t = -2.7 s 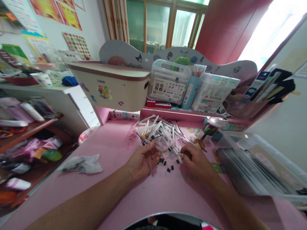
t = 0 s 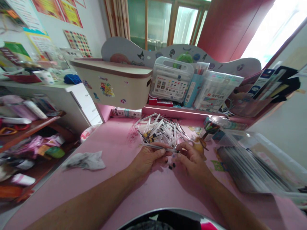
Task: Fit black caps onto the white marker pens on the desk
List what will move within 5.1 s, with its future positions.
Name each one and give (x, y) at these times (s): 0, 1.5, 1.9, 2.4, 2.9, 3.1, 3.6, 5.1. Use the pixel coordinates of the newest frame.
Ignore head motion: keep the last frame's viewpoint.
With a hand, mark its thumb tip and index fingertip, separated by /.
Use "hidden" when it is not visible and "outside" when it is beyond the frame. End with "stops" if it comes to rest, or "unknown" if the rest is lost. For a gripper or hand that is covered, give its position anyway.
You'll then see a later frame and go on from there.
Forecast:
white marker pen: (158, 148) (159, 148) (153, 142) (158, 149) (169, 152) (175, 153) (175, 155) (168, 149)
left hand: (167, 151)/(168, 148) (168, 152)/(169, 150) (156, 140)/(157, 145) (162, 143)/(165, 149) (169, 154)/(174, 158) (171, 156)/(175, 161) (171, 160)/(173, 168) (165, 144)/(163, 144)
right hand: (176, 153)/(176, 152) (176, 151)/(179, 163) (186, 147)/(183, 147) (184, 159)/(186, 161) (185, 152)/(184, 152) (186, 149)/(185, 150) (182, 151)/(180, 151) (176, 155)/(176, 151)

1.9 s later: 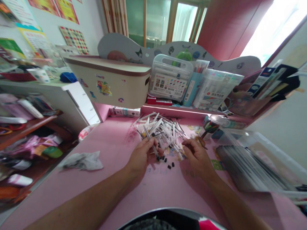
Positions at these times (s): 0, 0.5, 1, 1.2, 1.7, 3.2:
white marker pen: (152, 142) (157, 149) (168, 151) (174, 153) (174, 154) (167, 148)
left hand: (155, 139)/(156, 145) (161, 143)/(164, 149) (168, 154)/(173, 158) (170, 156)/(174, 160) (170, 160)/(172, 168) (164, 144)/(162, 144)
right hand: (185, 147)/(182, 146) (183, 158)/(185, 161) (184, 151)/(183, 152) (185, 149)/(184, 149) (181, 151)/(179, 151) (175, 154)/(175, 150)

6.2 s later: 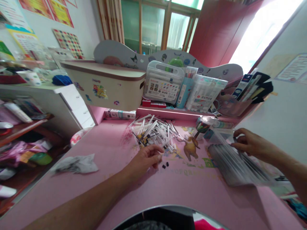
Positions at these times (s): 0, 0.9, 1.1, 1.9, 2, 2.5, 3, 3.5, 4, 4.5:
white marker pen: hidden hidden (171, 151) (166, 149) (153, 147) (152, 148) (151, 146) (145, 143) (144, 141) (144, 141)
thin black ink refill: hidden hidden hidden hidden hidden (175, 131) (175, 131) (177, 134) (170, 140) (167, 140)
left hand: (164, 157)/(163, 152) (153, 145)/(152, 143) (153, 145)/(152, 143) (159, 147)/(161, 145) (158, 146)/(160, 145) (153, 143)/(156, 148) (156, 145)/(157, 149) (149, 141)/(150, 145) (144, 140)/(146, 141) (144, 139)/(146, 142)
right hand: (231, 142)/(236, 138) (215, 142)/(212, 139) (174, 152)/(170, 155) (169, 149)/(167, 152) (163, 155)/(163, 158) (180, 141)/(175, 139) (177, 141)/(175, 141) (186, 137)/(186, 136) (185, 140)/(186, 140) (183, 141)/(184, 141)

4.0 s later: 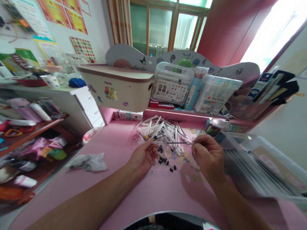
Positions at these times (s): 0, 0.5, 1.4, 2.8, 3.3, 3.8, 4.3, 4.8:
white marker pen: (152, 142) (152, 142) (153, 146) (157, 147) stops
small black pen cap: (175, 167) (175, 167) (174, 166) (173, 149) stops
left hand: (151, 141)/(153, 143) (151, 141)/(153, 143) (154, 141)/(156, 144) (160, 145)/(161, 144) (162, 147)/(162, 145) stops
right hand: (194, 143)/(196, 143) (192, 144)/(193, 144) (179, 168)/(175, 170) (173, 149)/(174, 148) (175, 148)/(174, 151) (175, 150)/(175, 151) (175, 151)/(174, 153) (172, 149)/(175, 157)

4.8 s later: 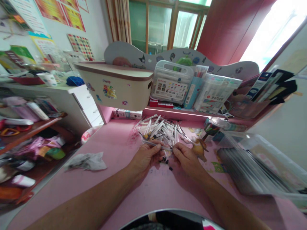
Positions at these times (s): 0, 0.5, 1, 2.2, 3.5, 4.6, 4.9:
white marker pen: (158, 146) (148, 148) (146, 150) (166, 149) (172, 153) (269, 127) (272, 151)
translucent white pen cap: hidden (183, 138) (184, 138) (175, 148) (176, 150) hidden hidden
left hand: (162, 145)/(162, 145) (146, 135)/(150, 142) (149, 139)/(153, 140) (167, 151)/(170, 153) (169, 159)/(177, 158) (170, 165)/(174, 166) (170, 166)/(174, 168)
right hand: (172, 148)/(174, 156) (185, 139)/(183, 140) (188, 143)/(185, 138) (179, 150)/(178, 148) (174, 147)/(174, 152) (276, 130)/(285, 126) (284, 158)/(283, 155)

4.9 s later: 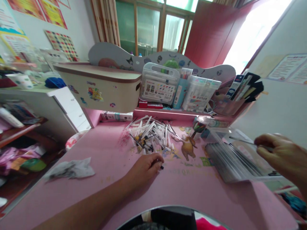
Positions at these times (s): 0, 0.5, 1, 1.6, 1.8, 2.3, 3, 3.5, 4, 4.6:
white marker pen: (247, 142) (237, 152) hidden hidden hidden hidden hidden hidden hidden hidden
white marker pen: hidden hidden hidden hidden hidden hidden (168, 154) (157, 158) (152, 149) (150, 146)
left hand: (161, 165)/(165, 167) (161, 165)/(164, 167) (160, 165)/(163, 168) (159, 166)/(164, 169) (160, 166)/(164, 169) (159, 166)/(164, 169) (161, 173)/(165, 178) (161, 160)/(166, 161) (157, 151)/(159, 153) (154, 148)/(156, 149)
right hand: (257, 148)/(255, 145) (247, 161)/(246, 167) (237, 151)/(234, 151) (172, 149)/(168, 145) (170, 149)/(168, 148) (171, 149)/(168, 149) (170, 154)/(169, 155) (161, 165)/(153, 164) (182, 142)/(180, 141) (183, 146)/(180, 145)

